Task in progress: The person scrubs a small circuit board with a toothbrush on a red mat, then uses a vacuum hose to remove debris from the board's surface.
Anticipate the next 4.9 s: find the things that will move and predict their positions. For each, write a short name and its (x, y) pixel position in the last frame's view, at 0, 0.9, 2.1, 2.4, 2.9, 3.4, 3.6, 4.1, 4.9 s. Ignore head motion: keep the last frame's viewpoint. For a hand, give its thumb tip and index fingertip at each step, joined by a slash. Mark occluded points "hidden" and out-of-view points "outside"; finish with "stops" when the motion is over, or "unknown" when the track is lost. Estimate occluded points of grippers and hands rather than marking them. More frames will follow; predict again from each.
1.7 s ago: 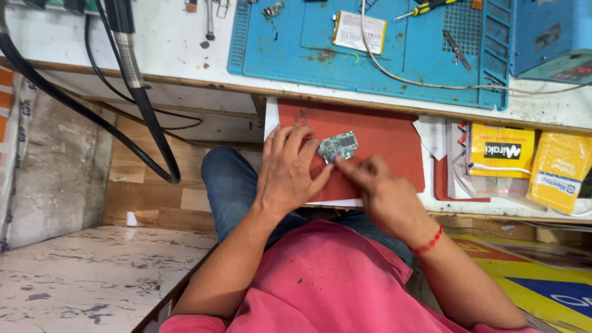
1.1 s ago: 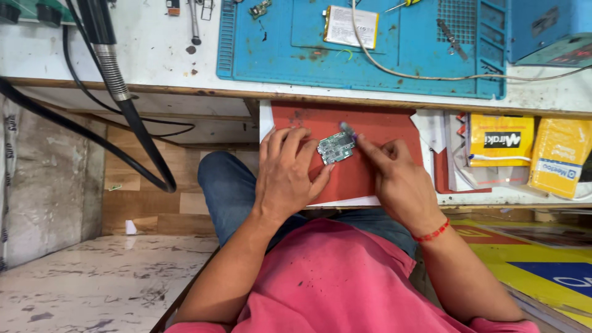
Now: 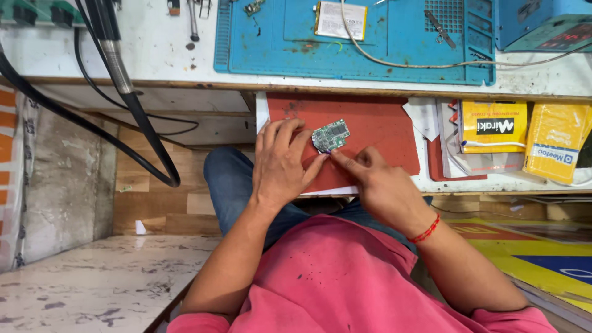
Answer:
purple toothbrush: (324, 147) (324, 147) (338, 134) (340, 135) (326, 148) (328, 142) (324, 143) (327, 143) (341, 121)
right hand: (360, 177)/(336, 149) (358, 173)/(337, 147) (373, 168)/(349, 138) (371, 164)/(348, 134) (372, 169)/(338, 145) (368, 166)/(338, 143) (363, 168)/(334, 143) (360, 164)/(335, 140) (368, 156)/(351, 131)

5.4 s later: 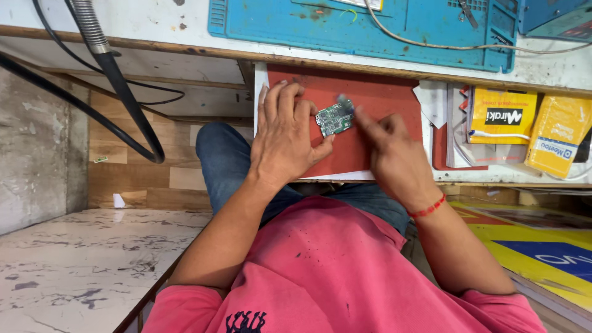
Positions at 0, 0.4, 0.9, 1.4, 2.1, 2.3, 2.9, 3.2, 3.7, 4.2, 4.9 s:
purple toothbrush: (347, 105) (342, 116) (350, 99) (356, 103) (346, 103) (340, 105) (322, 116) (336, 120) (331, 125) stops
right hand: (380, 146)/(359, 114) (374, 149)/(352, 120) (377, 137)/(358, 106) (380, 144)/(363, 113) (375, 144)/(357, 114) (371, 146)/(353, 118) (358, 157)/(334, 124) (375, 156)/(351, 127) (365, 156)/(344, 132) (364, 154)/(341, 128) (366, 154)/(342, 126)

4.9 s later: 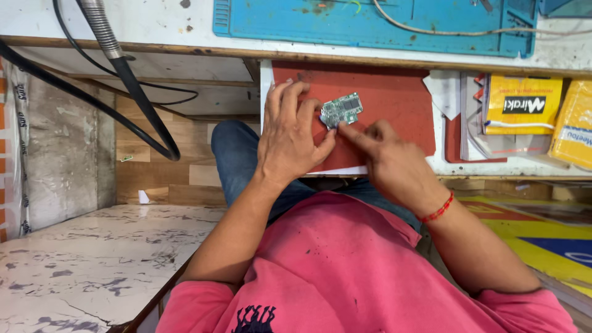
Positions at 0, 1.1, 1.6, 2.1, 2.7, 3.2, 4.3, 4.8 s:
small green circuit board: (341, 110) (341, 110) (343, 107) (341, 108) (317, 122) (315, 123) (345, 110) (346, 109)
purple toothbrush: (332, 120) (342, 112) (342, 123) (357, 120) (343, 122) (345, 115) (360, 94) (350, 101)
left hand: (331, 132)/(315, 105) (333, 132)/(318, 106) (333, 129)/(319, 104) (336, 129)/(321, 103) (333, 125)/(319, 100) (316, 142)/(297, 116) (339, 131)/(322, 103) (338, 131)/(326, 99)
right hand: (368, 149)/(342, 122) (379, 153)/(354, 121) (373, 152)/(354, 124) (390, 148)/(371, 122) (385, 153)/(357, 122) (376, 147)/(357, 120) (391, 133)/(370, 101) (385, 139)/(362, 108)

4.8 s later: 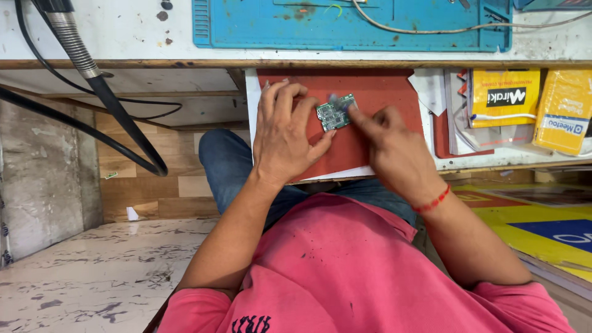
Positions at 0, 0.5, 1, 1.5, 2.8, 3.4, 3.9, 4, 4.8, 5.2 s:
purple toothbrush: (339, 105) (327, 103) (340, 101) (332, 114) (347, 103) (333, 117) (337, 114) (335, 120) (347, 99) (341, 112)

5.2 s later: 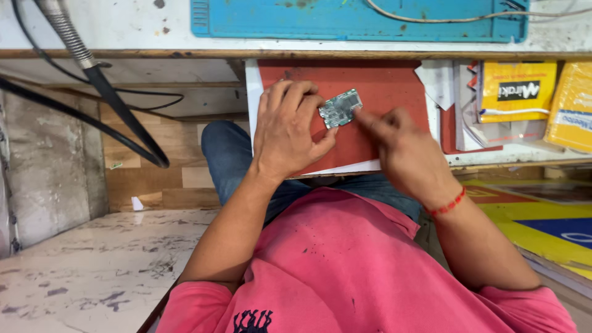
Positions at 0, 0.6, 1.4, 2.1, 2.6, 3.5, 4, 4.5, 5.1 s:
purple toothbrush: (346, 106) (353, 97) (339, 117) (337, 114) (337, 114) (351, 101) (353, 105) (349, 106) (349, 97)
right hand: (384, 139)/(359, 110) (382, 132)/(363, 104) (371, 139)/(349, 115) (372, 146)/(346, 116) (370, 142)/(345, 114) (383, 139)/(361, 106) (384, 144)/(361, 109) (380, 141)/(354, 105) (386, 131)/(364, 105)

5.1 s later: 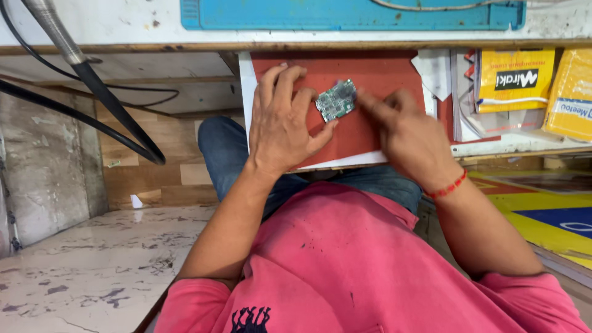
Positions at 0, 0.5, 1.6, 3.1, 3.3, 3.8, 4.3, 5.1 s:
purple toothbrush: (347, 93) (349, 83) (339, 94) (337, 95) (329, 110) (325, 106) (327, 114) (330, 108)
left hand: (331, 126)/(313, 99) (328, 123)/(310, 98) (329, 121)/(311, 96) (326, 127)/(312, 96) (326, 126)/(312, 94) (326, 128)/(310, 89) (326, 126)/(311, 87) (328, 123)/(314, 91)
right hand: (385, 125)/(362, 100) (378, 120)/(358, 89) (376, 130)/(351, 100) (374, 133)/(351, 103) (365, 139)/(338, 109) (362, 136)/(336, 108) (361, 140)/(334, 111) (364, 138)/(336, 106)

